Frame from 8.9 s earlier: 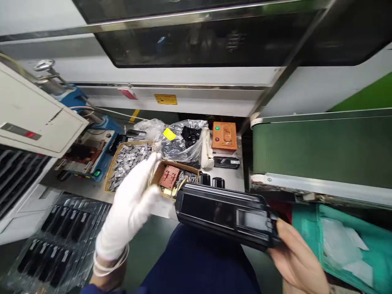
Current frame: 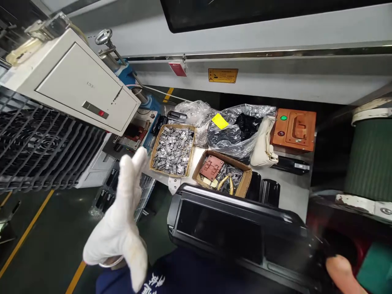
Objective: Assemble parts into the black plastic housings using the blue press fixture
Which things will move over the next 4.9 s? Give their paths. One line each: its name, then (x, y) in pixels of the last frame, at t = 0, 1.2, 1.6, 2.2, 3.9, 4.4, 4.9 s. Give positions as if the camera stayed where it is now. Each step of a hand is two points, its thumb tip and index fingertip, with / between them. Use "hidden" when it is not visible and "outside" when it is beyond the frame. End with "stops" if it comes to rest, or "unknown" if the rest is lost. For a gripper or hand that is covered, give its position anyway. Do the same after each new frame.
black plastic housing: hidden hidden (229, 185) (226, 171) (199, 172) (220, 214) (229, 209)
small silver metal clip: hidden hidden hidden hidden (252, 168) (271, 247) (235, 238)

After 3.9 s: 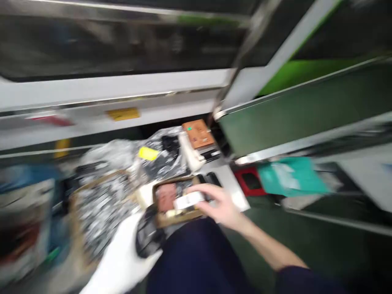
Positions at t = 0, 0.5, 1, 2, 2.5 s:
black plastic housing: (150, 233) (193, 260) (196, 243) (172, 229) (163, 226)
small silver metal clip: (189, 200) (232, 261) (213, 280) (179, 234) (169, 231)
left hand: (177, 227)/(171, 204) (183, 281)/(180, 252) (185, 260)/(183, 235) (157, 242)/(162, 216) (151, 234)/(156, 213)
right hand: (188, 212)/(182, 203) (235, 256)/(224, 249) (217, 277)/(205, 269) (185, 234)/(192, 239) (176, 231)/(187, 232)

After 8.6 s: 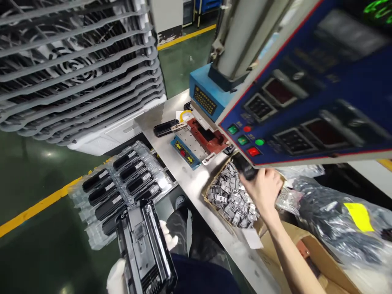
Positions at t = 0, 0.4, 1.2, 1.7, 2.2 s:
black plastic housing: hidden hidden (227, 241) (256, 262) (212, 243)
black plastic housing: (232, 174) outside (272, 205) (273, 202) (272, 202)

